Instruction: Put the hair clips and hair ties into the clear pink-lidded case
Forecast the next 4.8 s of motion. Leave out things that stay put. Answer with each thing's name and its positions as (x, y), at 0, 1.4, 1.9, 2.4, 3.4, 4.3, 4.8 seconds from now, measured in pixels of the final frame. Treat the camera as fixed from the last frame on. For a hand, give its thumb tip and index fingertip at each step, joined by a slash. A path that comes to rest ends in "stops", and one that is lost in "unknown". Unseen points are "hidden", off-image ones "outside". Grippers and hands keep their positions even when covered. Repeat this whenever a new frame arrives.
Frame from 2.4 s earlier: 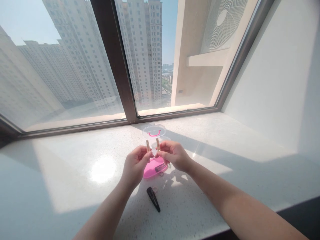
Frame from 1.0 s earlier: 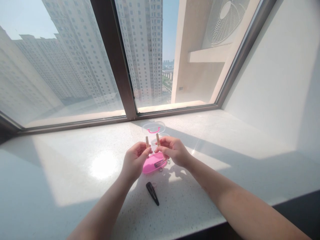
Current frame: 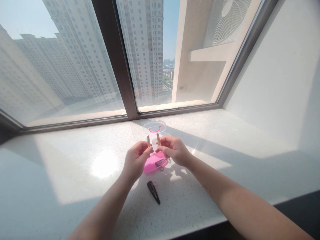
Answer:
beige hair clip: (149, 141) (149, 141) (149, 142) (149, 142) (150, 144) (154, 150) (155, 149)
beige hair clip: (158, 139) (158, 140) (158, 140) (158, 140) (153, 144) (155, 150) (156, 148)
right hand: (158, 149)/(158, 147) (158, 149)/(157, 147) (158, 149)/(157, 148) (158, 149)/(156, 148) (156, 153)/(150, 148) (157, 153)/(153, 151) (158, 153)/(154, 149)

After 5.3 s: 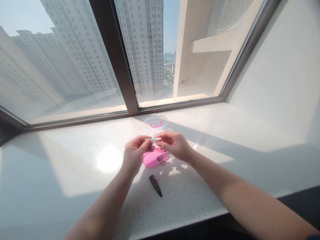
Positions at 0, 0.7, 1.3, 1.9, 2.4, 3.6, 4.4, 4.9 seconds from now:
beige hair clip: (155, 140) (165, 130) (158, 138) (158, 138) (158, 138) hidden hidden hidden
beige hair clip: (157, 139) (166, 129) (161, 137) (161, 137) (161, 137) hidden hidden hidden
black snap hair clip: (155, 185) (155, 185) (155, 185) (155, 185) (156, 185) (149, 139) stops
black snap hair clip: (162, 157) (162, 157) (162, 157) (162, 157) (162, 158) (164, 135) (159, 138) (161, 135)
left hand: (151, 141)/(151, 140) (148, 139)/(150, 137) (149, 140)/(152, 140) (159, 157)/(160, 157) (152, 187)/(160, 184) (151, 143)/(151, 143) (152, 142)/(152, 142) (154, 143)/(154, 145)
right hand: (158, 144)/(155, 139) (170, 132)/(167, 130) (169, 133)/(165, 130) (164, 152)/(159, 152) (164, 161)/(158, 162) (167, 139)/(165, 137) (158, 146)/(156, 142) (158, 142)/(160, 143)

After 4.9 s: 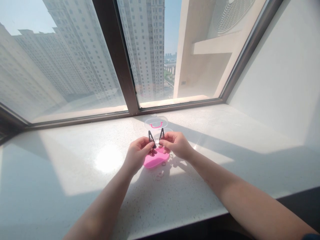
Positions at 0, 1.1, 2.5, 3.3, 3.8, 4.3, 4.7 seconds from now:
right hand: (159, 142)/(160, 144) (159, 146)/(161, 150) stops

